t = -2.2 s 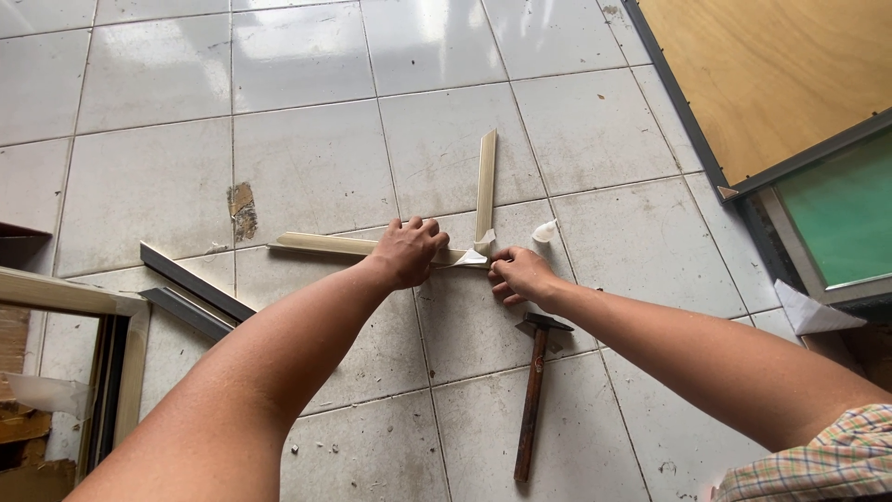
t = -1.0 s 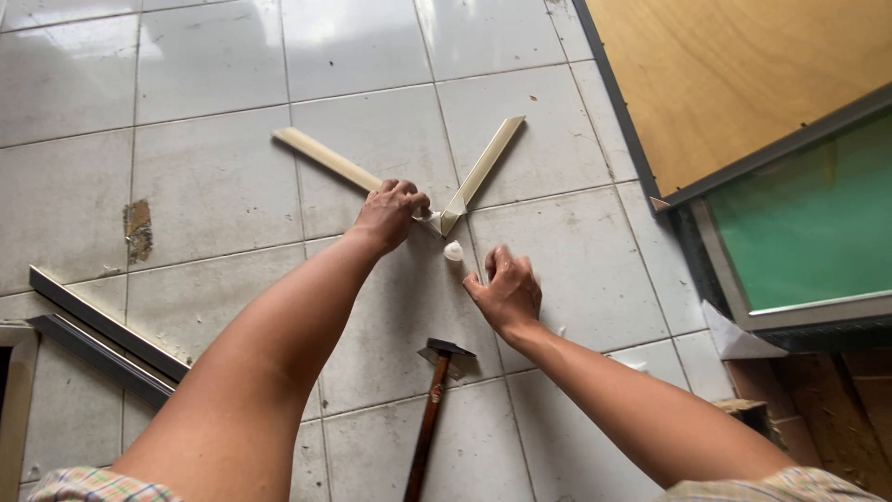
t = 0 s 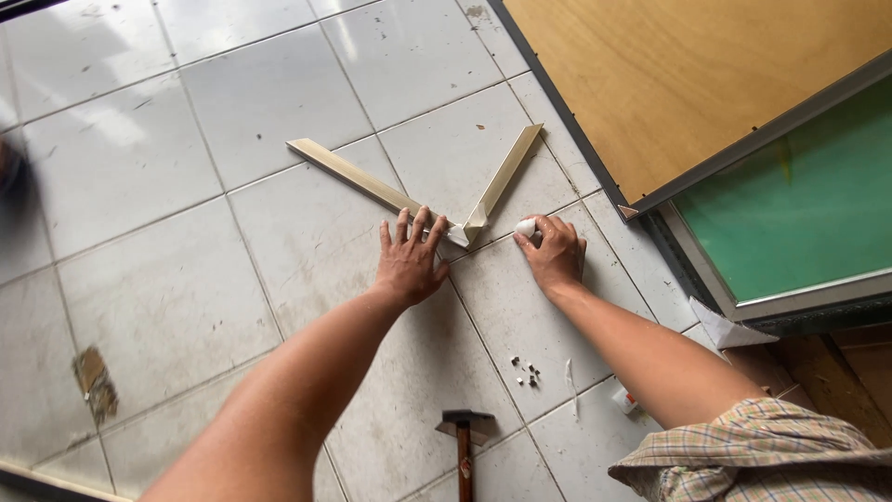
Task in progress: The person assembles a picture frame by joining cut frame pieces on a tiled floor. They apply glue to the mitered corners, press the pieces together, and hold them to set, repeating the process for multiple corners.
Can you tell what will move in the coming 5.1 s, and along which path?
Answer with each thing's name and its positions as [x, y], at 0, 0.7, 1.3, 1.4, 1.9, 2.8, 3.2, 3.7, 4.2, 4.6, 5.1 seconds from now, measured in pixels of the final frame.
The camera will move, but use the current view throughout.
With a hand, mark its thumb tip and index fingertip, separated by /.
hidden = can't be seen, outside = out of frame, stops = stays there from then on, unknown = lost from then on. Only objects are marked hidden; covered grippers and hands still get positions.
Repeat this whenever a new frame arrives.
L-shaped joined beige frame corner: [436, 226] [446, 221] [439, 224] [436, 229] [436, 227] [442, 205] [433, 201] [441, 205] [465, 172] [484, 170] [465, 180]
small white glue bottle: [527, 229] [531, 207] [531, 207] [531, 207] [531, 207] [531, 207] [531, 207] [531, 207] hidden hidden hidden
left hand: [442, 267]/[442, 222] [460, 246]/[457, 218] [452, 230]/[444, 222] [443, 214]/[436, 210] [428, 246]/[442, 222] [438, 218]/[425, 191] [413, 224]/[375, 210] [444, 204]/[402, 201] [461, 181]/[465, 139] [503, 212]/[493, 142] [483, 195]/[470, 159]
right hand: [516, 235]/[526, 225] [487, 240]/[489, 247] [490, 240]/[484, 243] [489, 241]/[484, 242] [487, 244]/[483, 247] [478, 204]/[471, 211] [470, 202]/[463, 206] [475, 206]/[475, 206] [495, 184]/[480, 174] [511, 192]/[498, 178] [540, 227]/[532, 171]

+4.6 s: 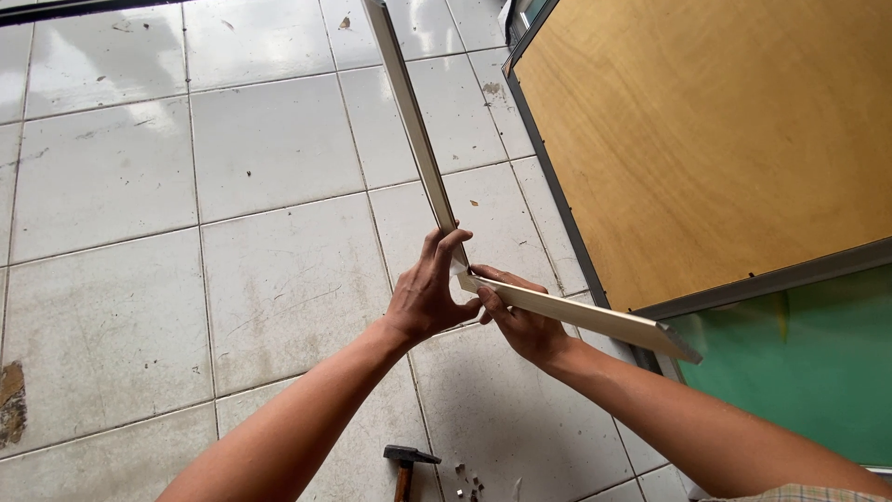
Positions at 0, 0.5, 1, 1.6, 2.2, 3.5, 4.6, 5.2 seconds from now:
L-shaped joined beige frame corner: [459, 257] [441, 259] [449, 268] [457, 269] [460, 267] [466, 265] stops
left hand: [472, 304]/[471, 232] [458, 277]/[449, 240] [460, 291]/[460, 254] [464, 295]/[469, 256] [467, 293]/[472, 255] [475, 290]/[479, 252] stops
right hand: [482, 286]/[473, 267] [510, 327]/[513, 264] [503, 282]/[498, 278] [490, 293]/[488, 287] [493, 293]/[488, 286] [497, 289]/[495, 282] stops

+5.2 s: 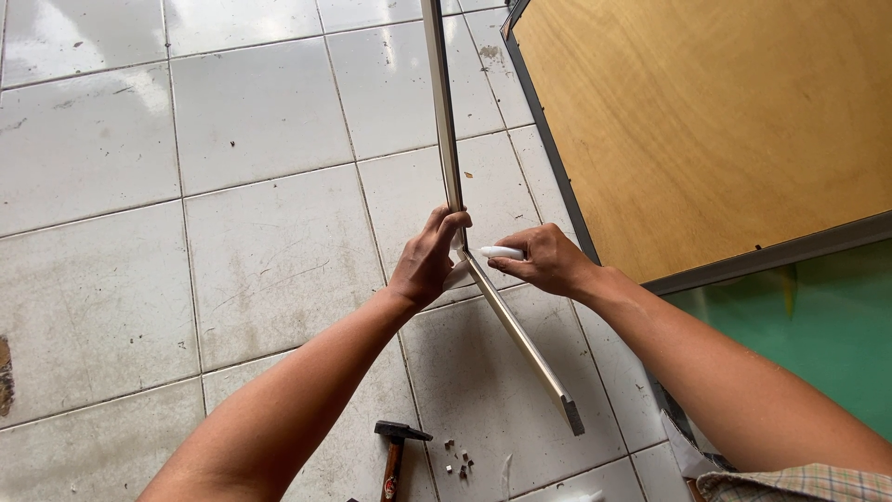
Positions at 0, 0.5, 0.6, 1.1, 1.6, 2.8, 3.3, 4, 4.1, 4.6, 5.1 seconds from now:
L-shaped joined beige frame corner: [459, 236] [459, 235] [456, 234] [448, 235] [449, 236] [450, 234] [449, 231] [432, 229] [428, 229] [409, 239] [428, 244]
small white glue bottle: [503, 252] [504, 250] [507, 246] [505, 243] [505, 250] [507, 248] [529, 254] hidden hidden hidden [531, 261]
left hand: [470, 261]/[469, 224] [471, 261]/[467, 223] [469, 260]/[467, 216] [463, 270]/[455, 237] [474, 274]/[448, 239] [477, 275]/[449, 237] [480, 268]/[450, 231] [477, 259]/[442, 218] [462, 240]/[436, 202] [382, 211]/[378, 220] [397, 220]/[399, 244]
right hand: [493, 261]/[492, 256] [493, 259]/[492, 253] [494, 256]/[493, 247] [494, 253]/[492, 243] [495, 262]/[490, 254] [495, 260]/[491, 254] [516, 261]/[512, 246] [490, 215]/[479, 232] [499, 194]/[487, 217] [472, 210]/[466, 219] [485, 226]/[474, 225]

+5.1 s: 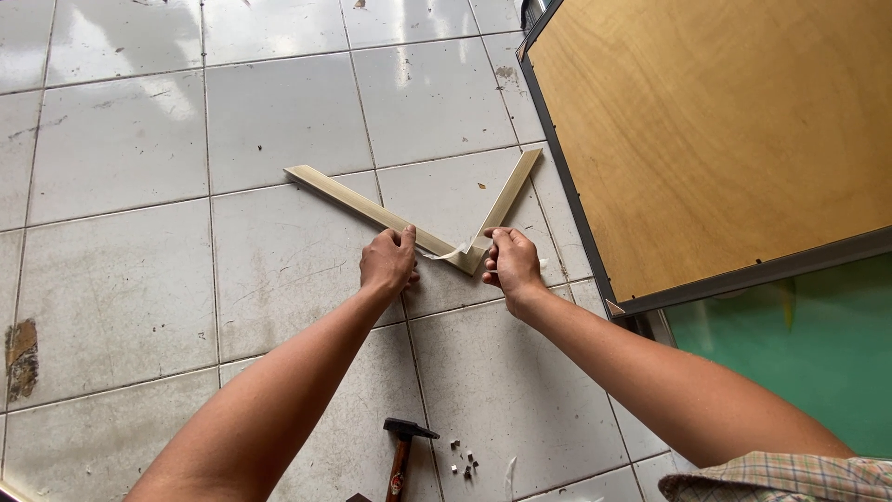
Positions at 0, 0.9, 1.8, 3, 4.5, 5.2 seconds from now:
long mitered beige and black frame strip: hidden [3, 496] [195, 308] [407, 304] [377, 283] [369, 281]
short mitered beige and black frame strip: hidden outside [196, 327] [430, 360] [430, 360] [421, 343]
left hand: [412, 225]/[412, 248] outside [218, 316]/[221, 329] [435, 360]/[448, 329] [440, 295]/[434, 293] [419, 356]/[438, 343]
right hand: [496, 233]/[485, 232] [63, 404]/[71, 390] [184, 348]/[215, 336] [445, 311]/[429, 305] [468, 332]/[460, 308] [470, 356]/[471, 353]

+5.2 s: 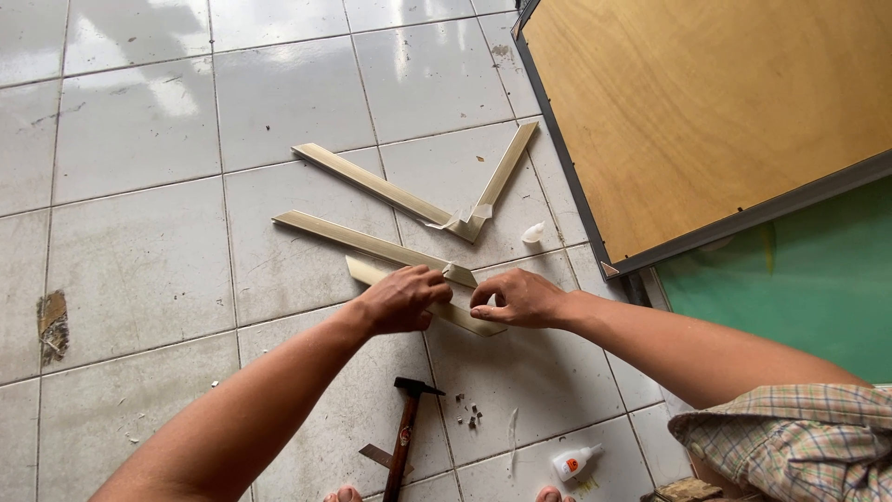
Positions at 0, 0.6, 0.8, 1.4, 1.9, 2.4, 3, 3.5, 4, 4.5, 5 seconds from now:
long mitered beige and black frame strip: [376, 247] [376, 247] [376, 247] [376, 247] [376, 247] [376, 247] [376, 247] [374, 246] [374, 263] stops
short mitered beige and black frame strip: [425, 297] [471, 193] [469, 194] [474, 196] [490, 184] [518, 211] [501, 199] [489, 195] [491, 197] [486, 208] [485, 204]
left hand: [424, 313]/[441, 300] [469, 231]/[467, 223] [469, 231]/[470, 224] [477, 239]/[472, 230] [484, 232]/[480, 224] [450, 255]/[467, 224] [455, 261]/[451, 220] [452, 282]/[453, 260] [447, 253]/[456, 236] [468, 291]/[468, 268] [470, 285]/[466, 267]
right hand: [471, 308]/[473, 307] [462, 246]/[456, 243] [467, 256]/[459, 246] [471, 247]/[479, 236] [475, 255]/[480, 247] [488, 262]/[503, 257] [490, 251]/[502, 251] [482, 254]/[493, 254] [492, 252]/[500, 256] [487, 255]/[493, 270] [485, 257]/[490, 275]

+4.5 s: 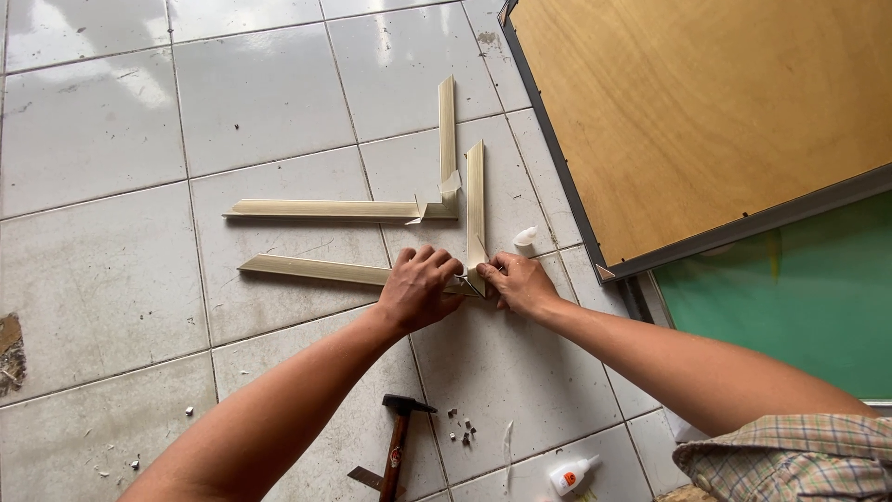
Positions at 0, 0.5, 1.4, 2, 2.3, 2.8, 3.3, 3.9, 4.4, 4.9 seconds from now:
small white glue bottle: [524, 240] [524, 240] [524, 240] [524, 240] [524, 240] [524, 240] [524, 240] [524, 240] [506, 281] [499, 308]
left hand: [458, 300]/[457, 276] [460, 294]/[455, 274] [462, 292]/[459, 278] [461, 289]/[455, 274] [463, 289]/[456, 274] [464, 289]/[455, 275] [465, 294]/[471, 259] [463, 292]/[475, 270] stops
right hand: [477, 263]/[483, 277] [474, 265]/[480, 282] [474, 259]/[480, 281] [470, 259]/[478, 281] [469, 259]/[476, 280] [467, 259]/[477, 278] [476, 263]/[473, 280] [531, 262]/[562, 234] [495, 292]/[505, 281] [496, 317]/[513, 315]

